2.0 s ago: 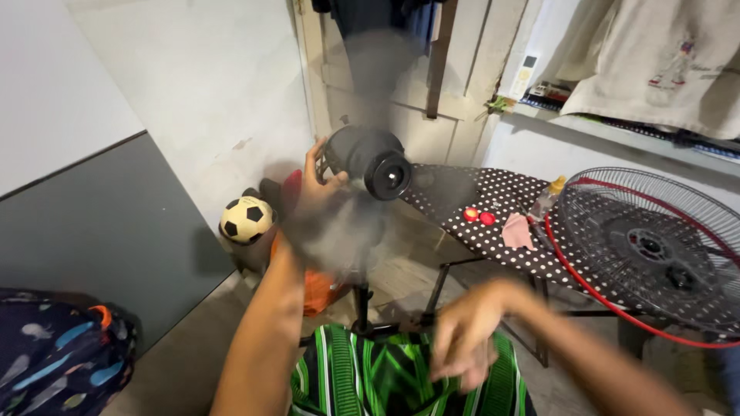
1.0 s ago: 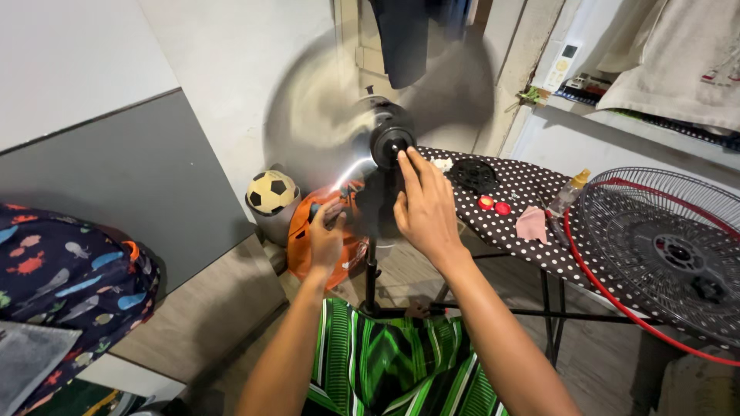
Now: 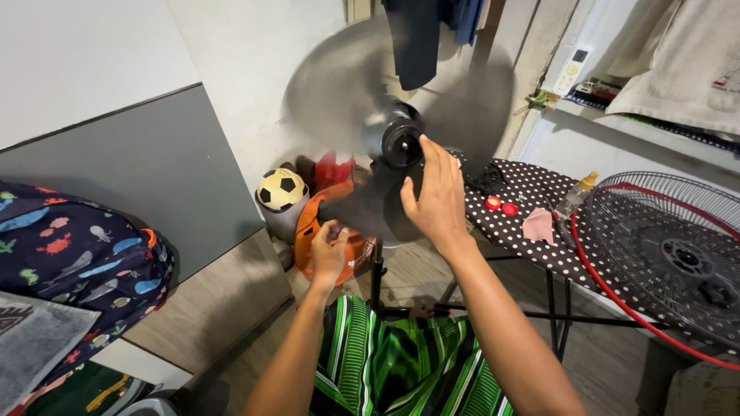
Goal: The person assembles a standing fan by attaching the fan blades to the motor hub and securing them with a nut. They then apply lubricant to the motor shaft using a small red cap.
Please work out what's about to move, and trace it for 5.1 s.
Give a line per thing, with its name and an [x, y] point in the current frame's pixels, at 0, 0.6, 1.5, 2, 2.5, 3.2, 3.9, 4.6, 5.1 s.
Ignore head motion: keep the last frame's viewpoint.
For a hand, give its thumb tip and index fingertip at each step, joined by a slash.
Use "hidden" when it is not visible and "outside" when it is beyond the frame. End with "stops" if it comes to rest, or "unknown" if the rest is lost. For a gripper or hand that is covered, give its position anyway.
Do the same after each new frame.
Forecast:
grey three-blade fan propeller: [400, 144] [403, 145] [397, 137] [435, 158] [445, 185] [455, 214] [457, 201] [451, 180] [443, 177]
black fan motor on stand: [387, 120] [387, 120] [366, 117] [383, 109] [403, 110] [409, 114] [410, 111] [399, 103] [403, 108]
left hand: [347, 230]/[345, 222] [342, 217]/[342, 208] [373, 120]/[365, 96] [404, 140]/[385, 96] [424, 150]/[407, 94] [422, 151]/[406, 99] [423, 151]/[406, 99] [423, 146]/[401, 93] [423, 144]/[404, 95]
right hand: [409, 180]/[425, 138] [401, 171]/[412, 128] [388, 160]/[417, 113] [421, 184]/[461, 145] [430, 198]/[467, 185] [433, 231]/[462, 208] [433, 220]/[470, 195] [430, 201]/[465, 171] [423, 192]/[464, 163]

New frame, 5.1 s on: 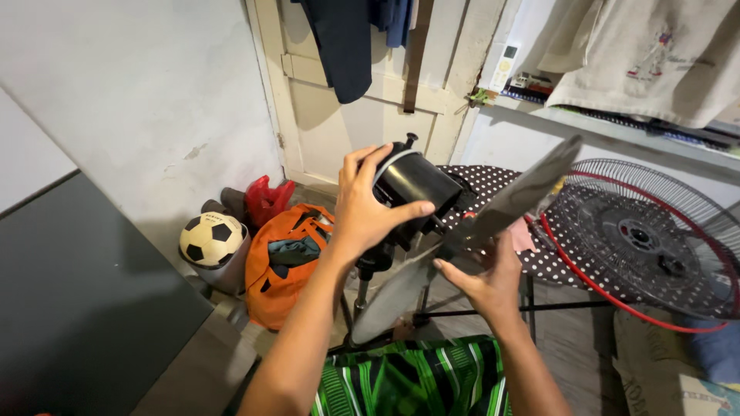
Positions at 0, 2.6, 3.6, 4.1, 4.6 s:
black wire fan grille: [638, 235] [678, 244] [717, 240] [713, 228] [711, 236]
left hand: [430, 210]/[387, 148] [440, 280]/[426, 261] [623, 267]/[629, 251] [639, 260]/[639, 250] [619, 267]/[648, 273]
right hand: [435, 261]/[474, 218] [656, 298]/[648, 291] outside outside outside

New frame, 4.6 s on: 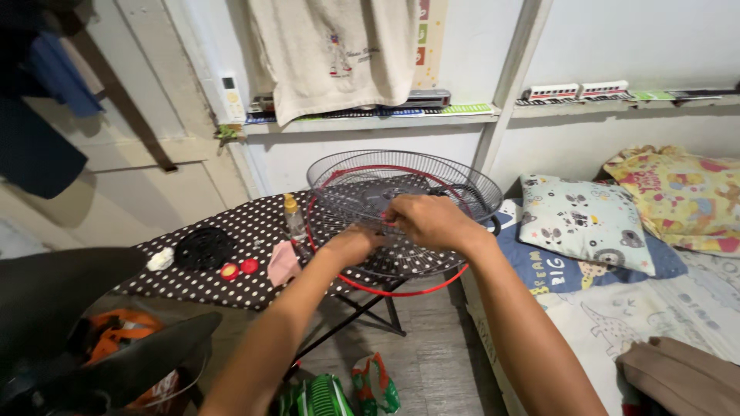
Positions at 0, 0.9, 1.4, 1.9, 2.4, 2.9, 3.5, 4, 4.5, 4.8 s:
black wire fan grille: [402, 196] [396, 213] [377, 212] stops
black blade nut: hidden [241, 355] outside [39, 412] [50, 396] [27, 391] outside [10, 408] [57, 380] [2, 409]
left hand: [368, 246]/[389, 241] [259, 373]/[238, 313] outside outside outside outside outside outside stops
right hand: [401, 222]/[391, 215] [355, 279]/[357, 266] [139, 403]/[136, 389] [80, 405]/[100, 365] [90, 398]/[109, 365] [84, 389]/[80, 364] [53, 406]/[33, 401] [56, 398]/[87, 365] [103, 347]/[123, 378] [57, 381]/[76, 365]

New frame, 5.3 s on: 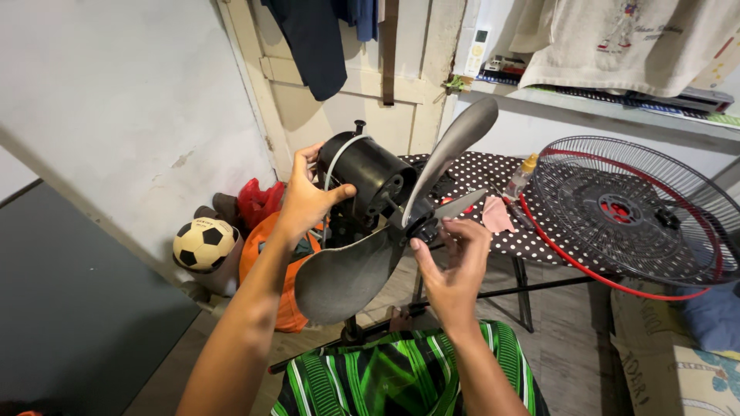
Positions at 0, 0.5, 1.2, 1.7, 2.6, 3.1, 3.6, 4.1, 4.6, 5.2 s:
grey three-blade fan propeller: [413, 224] [413, 224] [413, 224] [413, 224] [394, 221] [398, 221] [398, 224] [408, 232] stops
black fan motor on stand: [367, 173] [361, 173] [360, 171] [361, 172] [378, 189] stops
black blade nut: [425, 232] [421, 236] [416, 231] [416, 230] [403, 232] [409, 232] [407, 234] [412, 238] [407, 231] [410, 230]
left hand: [353, 190]/[326, 145] [351, 189]/[324, 144] [348, 187]/[324, 144] [349, 186]/[323, 143] [257, 192]/[291, 196] [257, 266]/[255, 260] [292, 254]/[282, 252] [349, 212]/[345, 207] [375, 208]/[361, 207] [385, 205]/[367, 207]
right hand: [416, 240]/[442, 226] [425, 250]/[442, 232] [413, 259]/[420, 254] [412, 256]/[428, 226] [390, 242]/[419, 234] [395, 235]/[423, 231] [392, 238]/[417, 237] [400, 247]/[425, 235] [395, 231]/[411, 245] [395, 237]/[427, 238]

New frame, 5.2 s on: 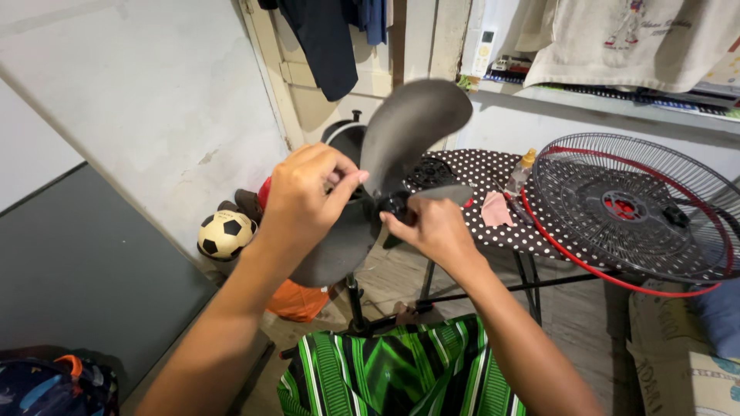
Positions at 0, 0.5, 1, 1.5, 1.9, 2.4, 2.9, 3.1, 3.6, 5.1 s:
grey three-blade fan propeller: [392, 203] [380, 207] [382, 210] [382, 210] [387, 207] [381, 217] [387, 208] [377, 212] stops
black blade nut: [398, 208] [383, 216] stops
left hand: [367, 177]/[351, 179] [272, 171]/[283, 172] [306, 200]/[308, 195] [312, 206]/[309, 198] [320, 209]/[314, 201] [331, 241]/[322, 234] [323, 276]/[304, 257] [327, 275]/[309, 255] [347, 270]/[331, 254] [332, 253]/[331, 249]
right hand: [387, 217]/[418, 219] [394, 267]/[401, 288] [445, 223]/[458, 203] [530, 176]/[545, 170] [491, 97]/[482, 94] [401, 211]/[400, 154] [430, 284]/[433, 302] [430, 256]/[430, 247] [459, 128]/[454, 114] [371, 123]/[368, 118]

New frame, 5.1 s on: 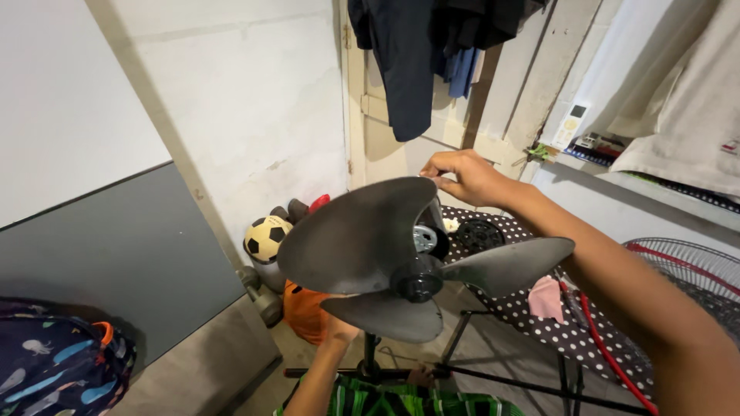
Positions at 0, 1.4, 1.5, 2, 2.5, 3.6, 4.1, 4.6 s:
left hand: [362, 297]/[362, 292] [370, 297]/[370, 281] [369, 296]/[368, 274] [361, 311]/[355, 273] [367, 307]/[363, 288] [371, 308]/[369, 297] [373, 304]/[370, 295] [372, 301]/[366, 289]
right hand: [433, 182]/[432, 176] [455, 291]/[470, 241] [458, 293]/[476, 247] [417, 395]/outside [470, 336]/[456, 326] [505, 247]/[531, 207] [587, 176]/[576, 152] [431, 211]/[429, 163]

